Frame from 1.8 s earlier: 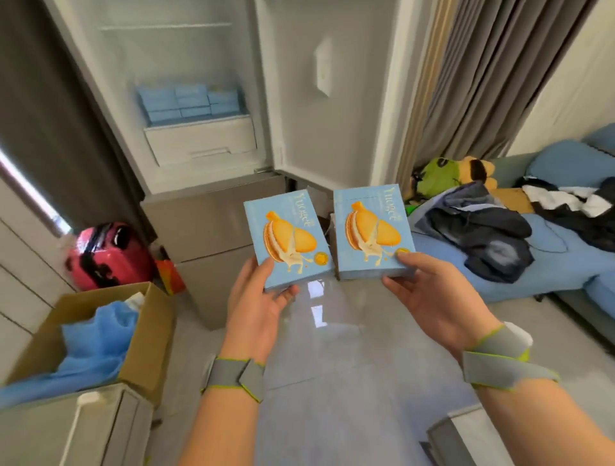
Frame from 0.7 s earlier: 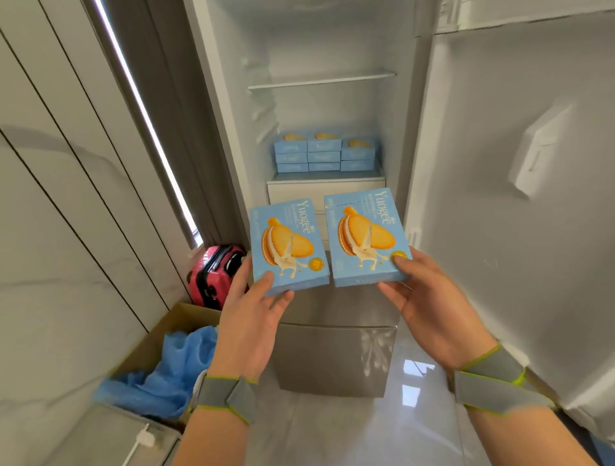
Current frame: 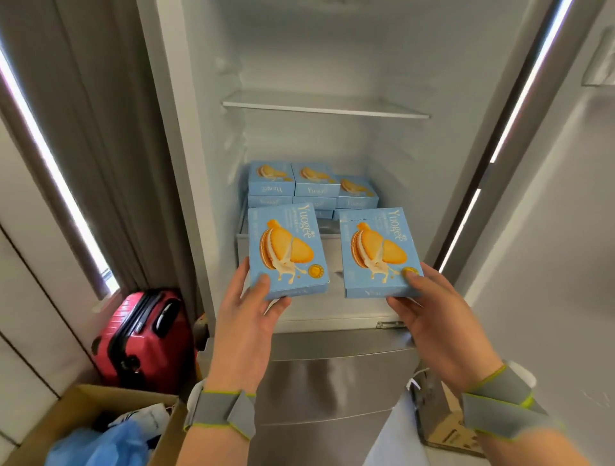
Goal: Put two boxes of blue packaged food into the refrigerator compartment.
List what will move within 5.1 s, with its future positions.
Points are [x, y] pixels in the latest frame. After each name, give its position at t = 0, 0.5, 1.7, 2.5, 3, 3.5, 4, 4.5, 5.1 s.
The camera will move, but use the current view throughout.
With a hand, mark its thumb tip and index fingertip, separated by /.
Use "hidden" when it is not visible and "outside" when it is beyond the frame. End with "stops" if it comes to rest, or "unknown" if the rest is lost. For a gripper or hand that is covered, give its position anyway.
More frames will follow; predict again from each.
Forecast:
blue Yuogee biscuit box: [287, 250] [293, 178] [276, 156] [276, 156] [279, 156] [285, 165] stops
blue Yuogee biscuit box: [380, 252] [373, 189] [359, 165] [357, 179] [357, 179] stops
left hand: [270, 277]/[261, 253] [276, 194]/[263, 184] [274, 165]/[263, 157] [274, 166]/[263, 160] [274, 171]/[255, 160] [298, 200]/[279, 188] [302, 218]/[288, 203] [297, 299]/[288, 284] [545, 462]/[529, 418]
right hand: [407, 274]/[400, 261] [397, 201]/[395, 195] [378, 157]/[381, 159] [374, 181]/[375, 183] [370, 187]/[381, 182] [370, 206]/[378, 195] [366, 213]/[375, 200] [350, 304]/[364, 288] outside

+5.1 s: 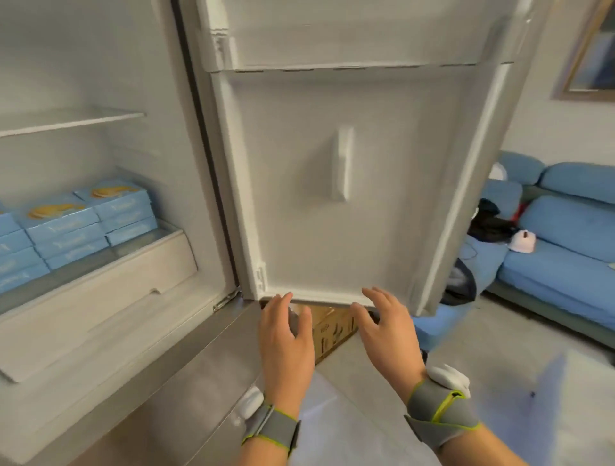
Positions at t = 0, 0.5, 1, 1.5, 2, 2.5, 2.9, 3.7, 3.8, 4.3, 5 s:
left hand: [302, 308]/[290, 292] [591, 378]/[550, 348] outside outside outside outside outside outside outside outside outside
right hand: [353, 305]/[358, 290] outside outside outside outside outside outside outside outside outside outside

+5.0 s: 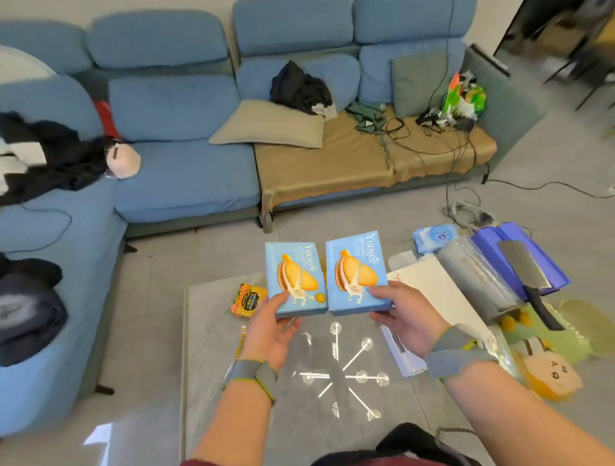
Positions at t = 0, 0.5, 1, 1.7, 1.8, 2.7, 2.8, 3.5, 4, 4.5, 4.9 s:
blue Yuogee biscuit box: [296, 278] [316, 231] [308, 300] hidden hidden hidden hidden hidden hidden hidden hidden
blue Yuogee biscuit box: [357, 272] [409, 214] [417, 249] hidden hidden hidden hidden hidden hidden hidden hidden
left hand: [290, 295]/[287, 292] [315, 262]/[308, 257] [317, 370]/[293, 342] unknown
right hand: [367, 291]/[369, 286] [434, 241]/[423, 232] [460, 279]/[432, 269] unknown

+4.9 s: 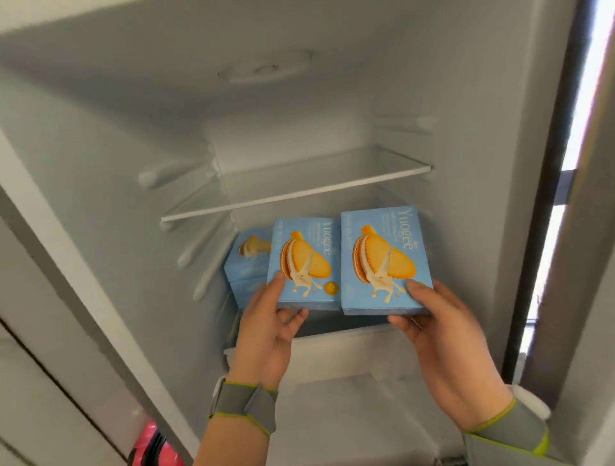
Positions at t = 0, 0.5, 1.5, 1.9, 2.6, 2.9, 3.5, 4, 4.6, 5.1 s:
blue Yuogee biscuit box: [306, 263] [313, 258] [307, 242] [308, 242] [309, 242] [310, 245] [310, 245] [310, 245] [310, 245] hidden
blue Yuogee biscuit box: [385, 260] [377, 247] [365, 235] [363, 230] [362, 235] stops
left hand: [285, 275]/[288, 268] [313, 279]/[286, 256] [315, 260]/[297, 245] [314, 267]/[297, 243] [313, 270]/[297, 244] [311, 273]/[295, 246] [339, 323]/[320, 303] [321, 389]/[308, 356] outside unknown
right hand: [409, 287]/[402, 275] [397, 260]/[404, 244] [384, 236]/[388, 225] [379, 230]/[381, 218] [381, 253]/[386, 240] [383, 277]/[396, 252] [387, 321]/[395, 289] [382, 385]/[392, 345] outside unknown

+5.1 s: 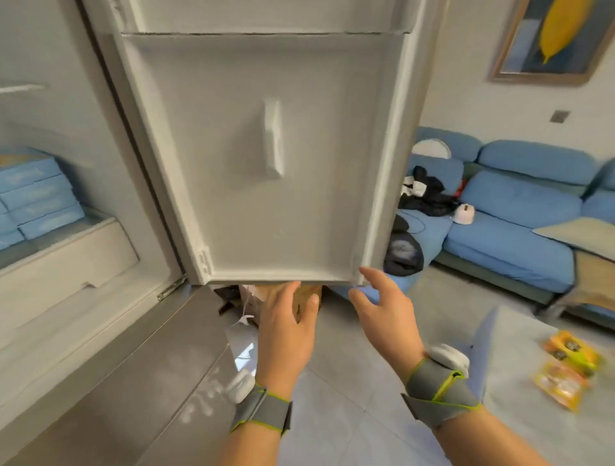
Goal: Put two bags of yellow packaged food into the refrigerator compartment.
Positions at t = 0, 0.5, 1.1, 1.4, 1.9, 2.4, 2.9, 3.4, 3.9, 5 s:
yellow KIT snack bag: [562, 384] [562, 384] [562, 384] [562, 384] [562, 384] [562, 384] [562, 384] [567, 387] [589, 395] outside
left hand: [312, 295]/[300, 281] [611, 348]/[579, 321] outside outside outside outside [581, 391]/[559, 387] [560, 391]/[554, 394] [583, 399]/[583, 403] outside
right hand: [356, 290]/[361, 268] outside outside outside outside outside outside outside outside outside

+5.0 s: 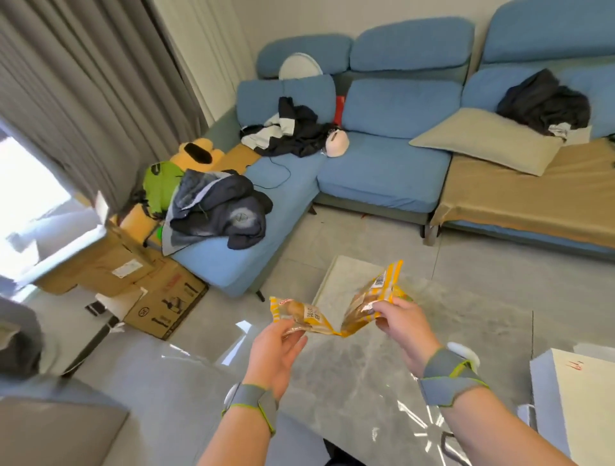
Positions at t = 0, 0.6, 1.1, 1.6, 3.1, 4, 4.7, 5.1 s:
yellow KIT snack bag: [303, 316] [39, 425] outside hidden outside outside outside outside
yellow snack bag with barcode: [373, 299] [156, 351] outside outside outside outside outside outside
left hand: [295, 324]/[299, 320] [27, 449]/[44, 424] outside unknown
right hand: [372, 308]/[373, 310] [175, 352]/[160, 347] outside outside outside outside outside outside

